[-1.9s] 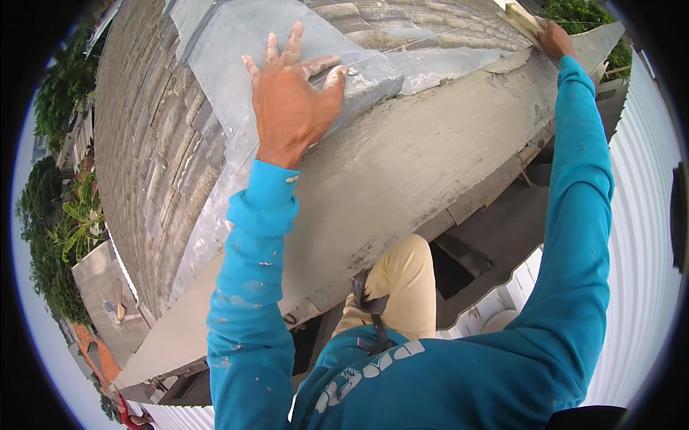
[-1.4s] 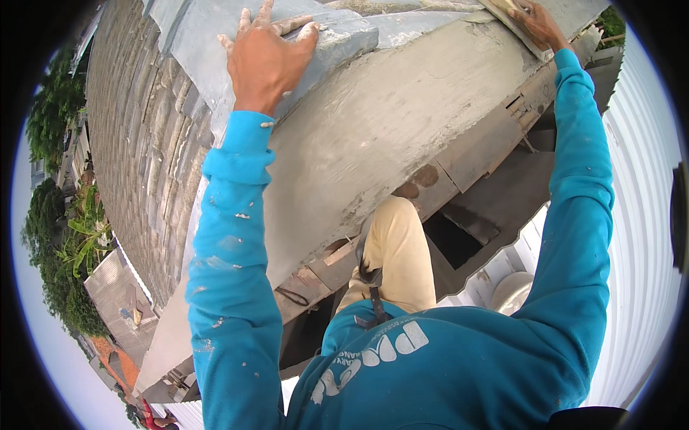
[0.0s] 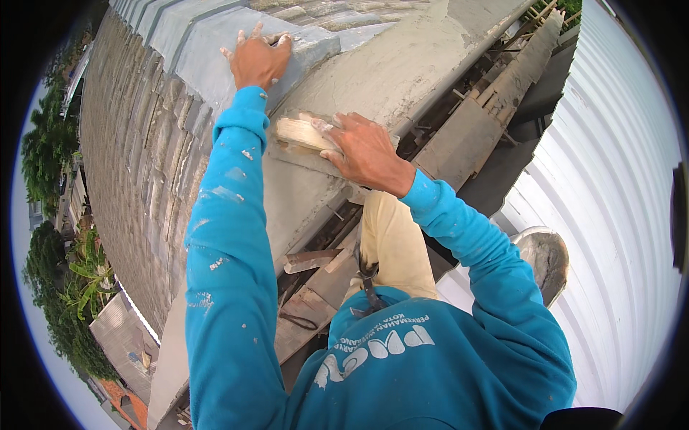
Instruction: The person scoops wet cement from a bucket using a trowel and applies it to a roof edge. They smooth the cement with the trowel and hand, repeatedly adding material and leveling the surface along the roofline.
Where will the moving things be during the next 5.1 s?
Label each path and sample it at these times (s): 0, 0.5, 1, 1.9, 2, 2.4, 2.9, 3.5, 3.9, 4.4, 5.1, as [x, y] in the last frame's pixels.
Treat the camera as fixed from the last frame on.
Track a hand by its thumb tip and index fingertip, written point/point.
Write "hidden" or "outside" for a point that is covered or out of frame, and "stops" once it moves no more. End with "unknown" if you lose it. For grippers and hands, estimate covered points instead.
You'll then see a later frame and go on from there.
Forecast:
wooden-handled plastering trowel: [314, 140] [423, 31] [439, 58] [436, 60] [436, 61] [435, 62] [324, 132] [463, 14] [410, 42] [431, 88] [460, 192]
right hand: [332, 147]/[328, 117] [428, 40]/[437, 29] [432, 49]/[447, 49] [427, 44]/[430, 33] [427, 45]/[431, 34] [431, 48]/[440, 48] [343, 141]/[337, 109] [468, 19]/[478, 9] [417, 44]/[427, 31] [253, 245]/[249, 232] [476, 197]/[461, 179]

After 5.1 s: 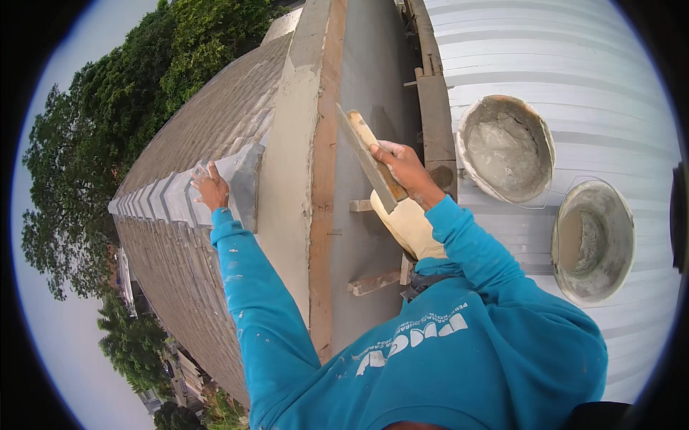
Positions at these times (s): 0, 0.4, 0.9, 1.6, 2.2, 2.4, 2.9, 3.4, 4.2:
wooden-handled plastering trowel: [368, 157] [381, 166] [374, 163] [388, 160] [394, 165] [393, 170] [391, 180] [391, 178] [391, 172]
left hand: [212, 165]/[198, 168] [268, 278]/[263, 270] [319, 337]/[324, 336] [312, 339]/[315, 333] [310, 344]/[316, 337] [309, 345]/[317, 340] [309, 347]/[319, 344] [308, 351]/[321, 345] [326, 384]/[324, 354]
right hand: [373, 150]/[368, 149] [391, 172]/[384, 170] [390, 162]/[380, 165] [399, 179]/[394, 164] [409, 192]/[403, 170] [408, 187]/[404, 177] [404, 203]/[397, 189] [405, 192]/[402, 179] [409, 194]/[406, 175]

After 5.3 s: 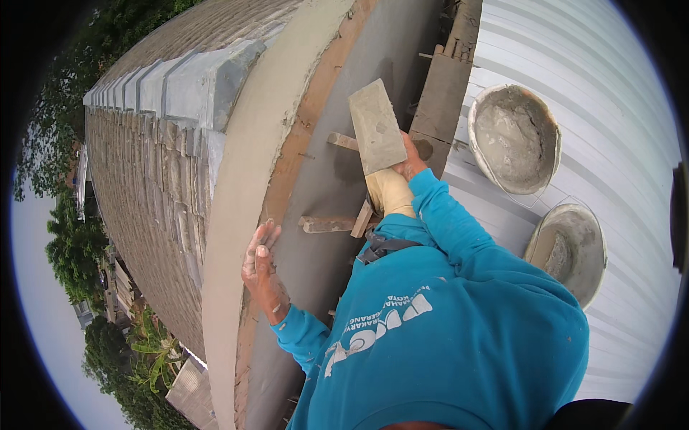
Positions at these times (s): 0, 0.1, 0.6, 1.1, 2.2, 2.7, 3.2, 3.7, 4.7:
wooden-handled plastering trowel: [377, 127] [383, 124] [500, 147] [515, 174] [499, 146] [498, 131] [508, 144] [523, 159] [465, 85]
left hand: [264, 246]/[264, 227] [275, 234]/[275, 216] [384, 185]/[381, 172] [433, 182]/[431, 166] [395, 186]/[393, 173] [345, 204]/[344, 194] [301, 220]/[303, 212] [282, 235]/[284, 230] [262, 258]/[266, 251]
right hand: [395, 128]/[382, 126] [403, 128]/[390, 124] [519, 158]/[507, 144] [528, 173]/[521, 163] [513, 151]/[507, 139] [509, 140]/[507, 125] [517, 152]/[511, 136] [527, 165]/[521, 153] [476, 97]/[459, 86]

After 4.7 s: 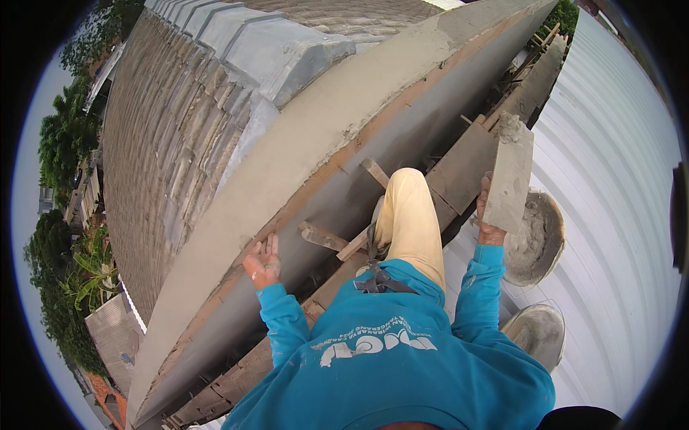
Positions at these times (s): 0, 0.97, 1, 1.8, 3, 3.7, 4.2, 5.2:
wooden-handled plastering trowel: [509, 175] [347, 137] [338, 141] [356, 102] [314, 125] [381, 70] [342, 97] [416, 52]
right hand: [514, 189]/[504, 173] [353, 142]/[359, 112] [346, 151]/[351, 120] [363, 107]/[368, 90] [322, 130]/[321, 107] [391, 75]/[392, 57] [353, 102]/[353, 85] [413, 53]/[424, 47]

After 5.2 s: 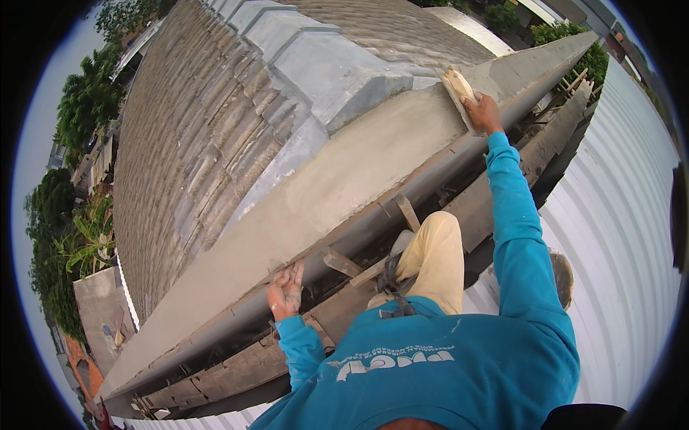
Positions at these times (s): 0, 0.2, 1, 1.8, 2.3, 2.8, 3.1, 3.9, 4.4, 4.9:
wooden-handled plastering trowel: [463, 98] [433, 107] [388, 137] [485, 89] [379, 144] [269, 251] [392, 129] [352, 159] [470, 88] [473, 95]
right hand: [461, 99]/[471, 94] [436, 111]/[446, 103] [399, 147]/[407, 128] [485, 91]/[495, 89] [387, 147]/[397, 135] [275, 254]/[275, 229] [395, 137]/[408, 122] [359, 174]/[359, 154] [479, 94]/[485, 82] [473, 94]/[484, 89]

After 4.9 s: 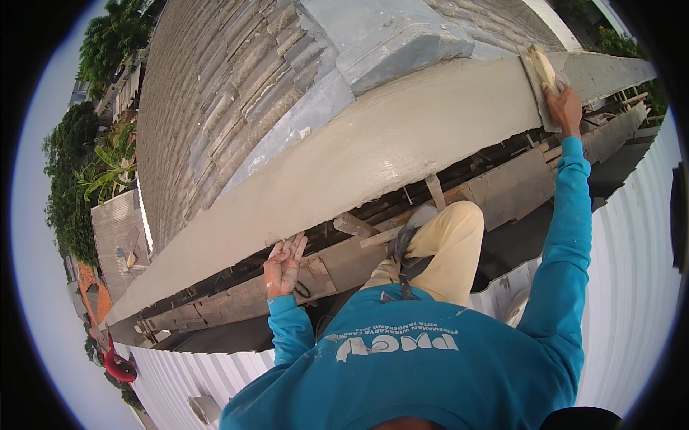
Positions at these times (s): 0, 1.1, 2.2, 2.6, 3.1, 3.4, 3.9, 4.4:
wooden-handled plastering trowel: [541, 85] [249, 220] [360, 139] [501, 94] [533, 88] [422, 121] [229, 240] [304, 174]
left hand: [288, 253]/[289, 232] [296, 240]/[295, 222] [301, 249]/[294, 226] [298, 251]/[289, 229] [297, 256]/[291, 232] [302, 252]/[295, 231] [302, 237]/[301, 219] [301, 246]/[296, 223]
right hand: [542, 85]/[556, 83] [254, 225]/[260, 195] [368, 156]/[369, 123] [508, 101]/[519, 89] [534, 89]/[547, 83] [424, 128]/[439, 110] [232, 247]/[228, 223] [321, 179]/[309, 161]

